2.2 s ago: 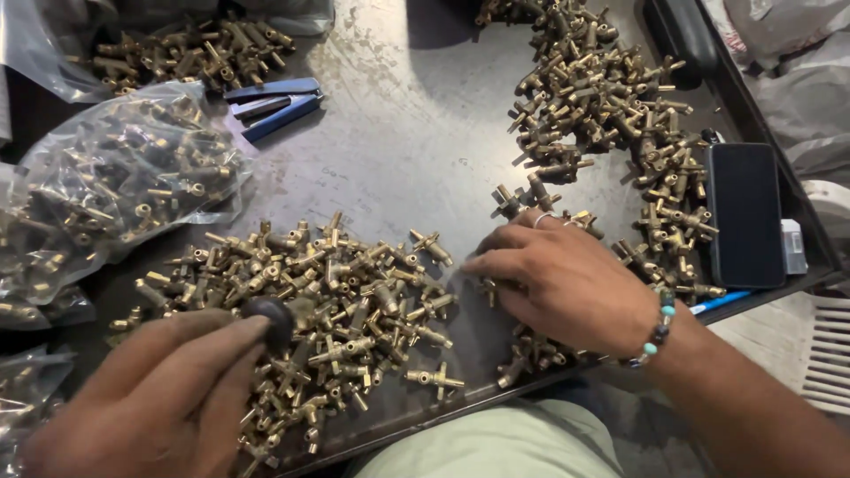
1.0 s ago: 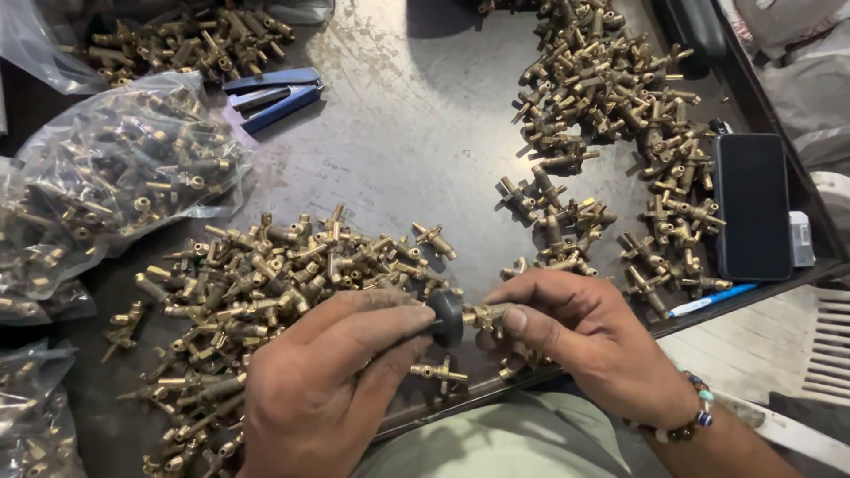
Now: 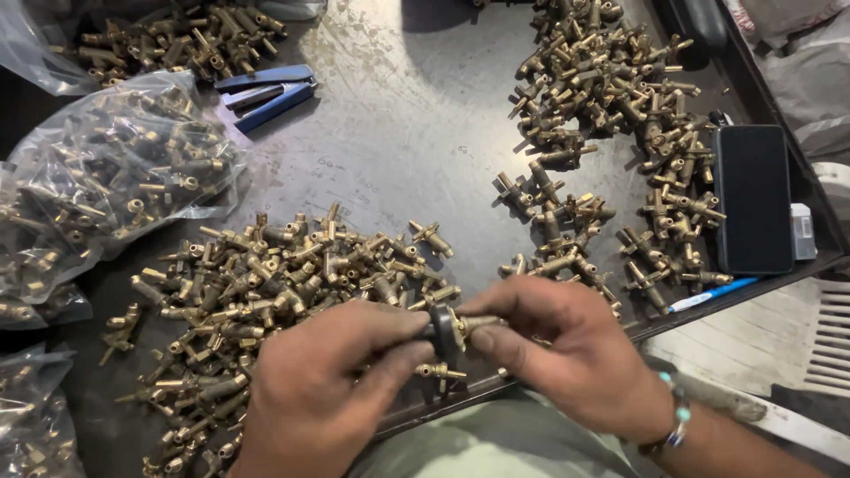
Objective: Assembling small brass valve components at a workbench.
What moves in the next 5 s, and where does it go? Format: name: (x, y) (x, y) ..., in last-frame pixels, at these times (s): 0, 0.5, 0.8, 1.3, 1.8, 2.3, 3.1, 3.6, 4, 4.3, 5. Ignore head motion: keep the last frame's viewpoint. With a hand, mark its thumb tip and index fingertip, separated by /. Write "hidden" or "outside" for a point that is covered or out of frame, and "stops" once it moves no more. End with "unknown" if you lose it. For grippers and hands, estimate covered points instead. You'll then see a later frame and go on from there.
black round knob tool: (442, 333) (434, 330) (394, 338) (250, 307) (427, 328) (447, 335) (416, 332) (280, 317) (221, 315) (402, 313) (435, 327)
small brass valve: (470, 325) (463, 327) (432, 336) (300, 301) hidden hidden hidden hidden hidden hidden hidden
small brass valve: hidden (512, 272) (512, 272) (506, 283) (471, 321) (475, 333) (442, 323) (319, 304) hidden hidden hidden
small brass valve: (513, 193) (513, 193) (513, 193) (513, 193) (513, 193) (513, 193) (513, 193) (511, 189) (499, 235) (463, 299) (477, 318)
left hand: (422, 355)/(415, 324) (410, 361)/(410, 321) (368, 370)/(372, 335) (235, 336)/(224, 302) (403, 354)/(399, 321) (423, 364)/(424, 333) (392, 362)/(388, 317) (269, 343)/(260, 308) (193, 340)/(162, 319) (382, 346)/(370, 312) (413, 361)/(406, 329)
right hand: (484, 336)/(464, 322) (473, 341)/(463, 321) (460, 331)/(435, 336) (522, 291)/(495, 265) (492, 329)/(478, 316) (484, 340)/(470, 321) (450, 330)/(436, 327) (520, 212)/(535, 190) (521, 244)/(518, 221) (491, 302)/(474, 298) (493, 334)/(479, 303)

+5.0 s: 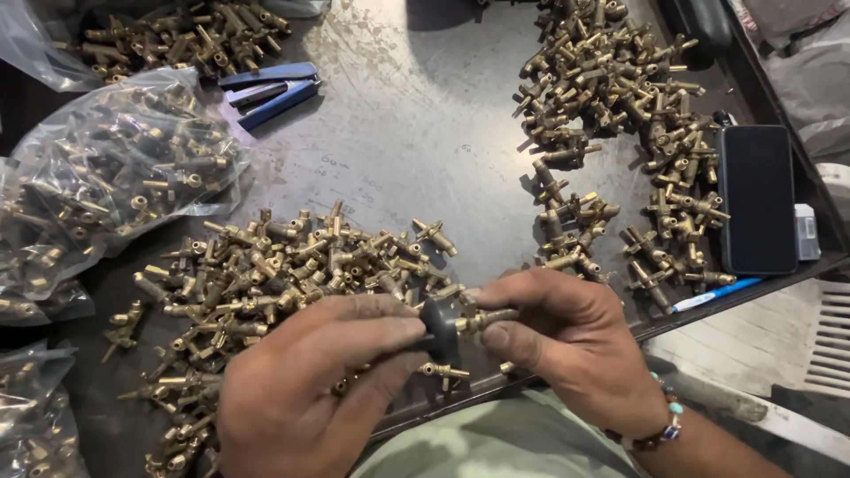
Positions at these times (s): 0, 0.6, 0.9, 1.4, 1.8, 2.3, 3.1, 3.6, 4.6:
black round knob tool: (438, 328) (447, 330) (450, 340) (431, 332) (392, 328) (262, 303) (436, 328) (445, 335) (429, 332)
small brass valve: (481, 320) (478, 323) (481, 333) (468, 326) (430, 321) (299, 304) hidden hidden hidden
small brass valve: hidden hidden hidden hidden hidden (489, 340) (470, 318) (473, 332) (454, 323)
left hand: (416, 362)/(409, 331) (418, 356)/(429, 335) (423, 362)/(426, 336) (402, 349)/(409, 321) (375, 359)/(371, 330) (243, 336)/(234, 302) (418, 355)/(413, 329) (421, 360)/(424, 338) (396, 362)/(404, 338)
right hand: (496, 335)/(483, 304) (481, 326)/(464, 326) (482, 344)/(469, 331) (469, 345)/(463, 314) (458, 326)/(437, 314) (511, 366)/(490, 344) (504, 288)/(492, 307) (490, 315)/(486, 338) (464, 315)/(453, 338)

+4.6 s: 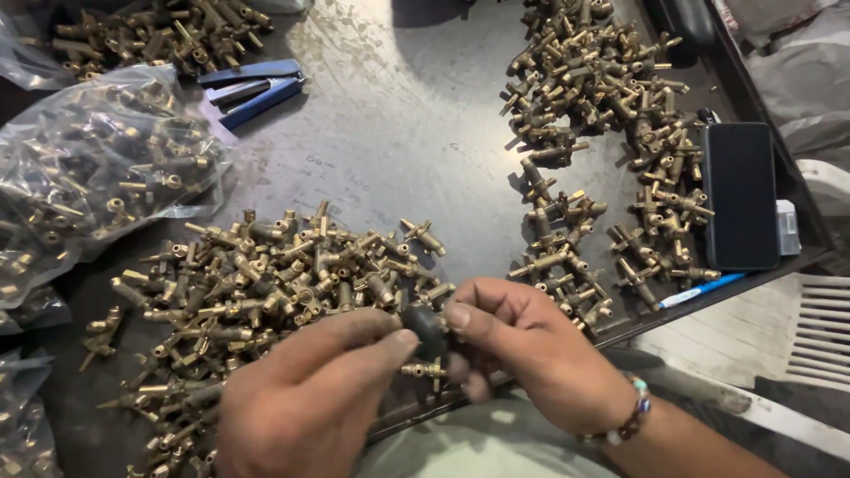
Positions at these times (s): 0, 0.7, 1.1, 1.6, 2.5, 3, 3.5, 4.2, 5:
black round knob tool: (424, 332) (219, 311) (381, 313) (426, 312) (411, 334) (383, 335) (241, 320) (427, 316) (437, 328)
small brass valve: (449, 323) (273, 290) hidden hidden hidden hidden hidden hidden hidden
small brass valve: (537, 181) (549, 162) (463, 287) (460, 302) (445, 329) (420, 330) (278, 315) hidden hidden
small brass valve: (539, 223) (539, 223) (539, 223) (539, 223) (539, 223) (539, 223) (547, 215) (465, 284) (465, 319)
left hand: (390, 362)/(398, 338) (206, 344)/(194, 309) (360, 334)/(347, 305) (404, 342)/(401, 309) (388, 344)/(396, 322) (354, 366)/(357, 341) (216, 348)/(202, 318) (408, 349)/(399, 321) (419, 358)/(413, 329)
right hand: (458, 314)/(447, 338) (540, 166)/(556, 149) (496, 254)/(488, 270) (479, 270)/(485, 302) (457, 342)/(454, 318) (443, 314)/(435, 340) (540, 241)/(565, 229) (506, 281)/(483, 274) (478, 318)/(463, 325)

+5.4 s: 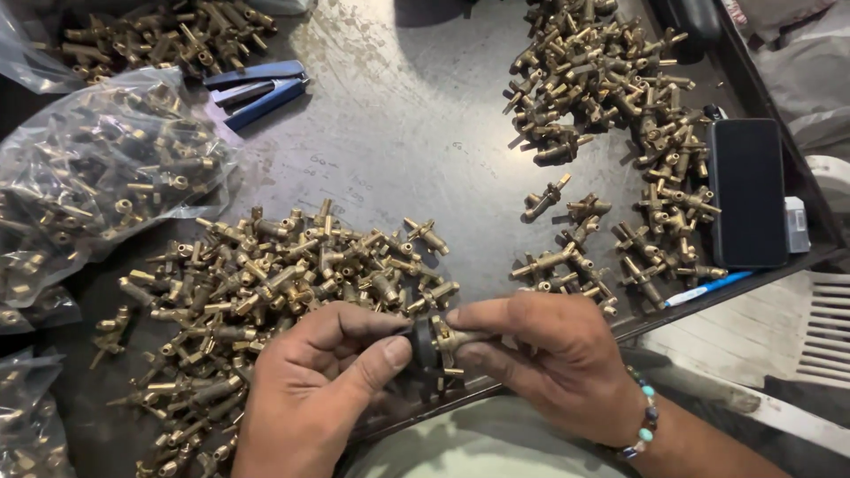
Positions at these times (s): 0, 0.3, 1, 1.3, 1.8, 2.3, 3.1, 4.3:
black round knob tool: (422, 341) (420, 329) (263, 323) (258, 324) (416, 309) (448, 315) (433, 402) (191, 344)
small brass valve: (454, 341) (449, 323) (300, 317) hidden hidden hidden hidden hidden
small brass valve: (546, 199) (546, 199) (534, 205) (531, 214) (463, 290) (473, 308) (484, 447) (230, 353)
left hand: (397, 352)/(402, 333) (397, 355)/(392, 317) (246, 349)/(237, 312) (234, 353)/(219, 313) (394, 341)/(388, 306) (429, 341)/(420, 312) (401, 394)/(414, 382) (172, 372)/(146, 365)
right hand: (468, 358)/(462, 322) (460, 323)/(453, 334) (540, 219)/(522, 196) (522, 217)/(522, 200) (505, 277)/(486, 275) (487, 301)/(473, 301) (480, 426)/(483, 405) (611, 212)/(603, 163)

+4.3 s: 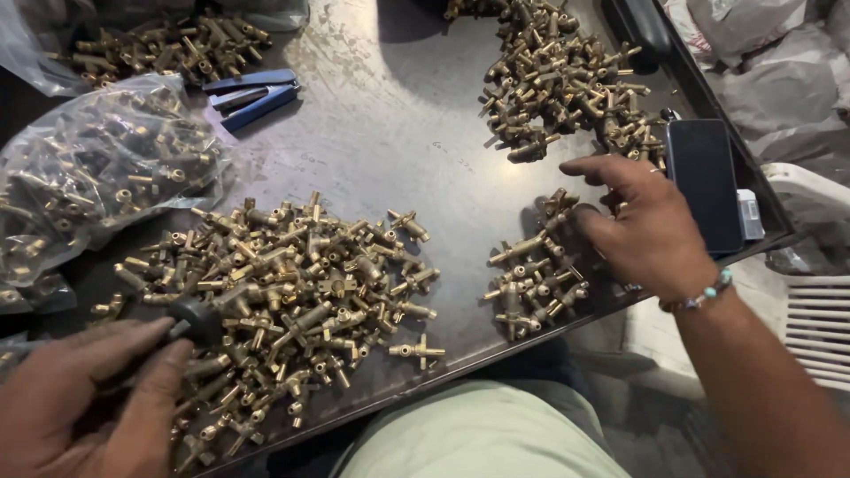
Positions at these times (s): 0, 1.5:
black round knob tool: (195, 321) (410, 364)
left hand: (178, 345)/(154, 338) (389, 390)/(376, 361)
right hand: (579, 211)/(570, 167) (475, 347)/(460, 355)

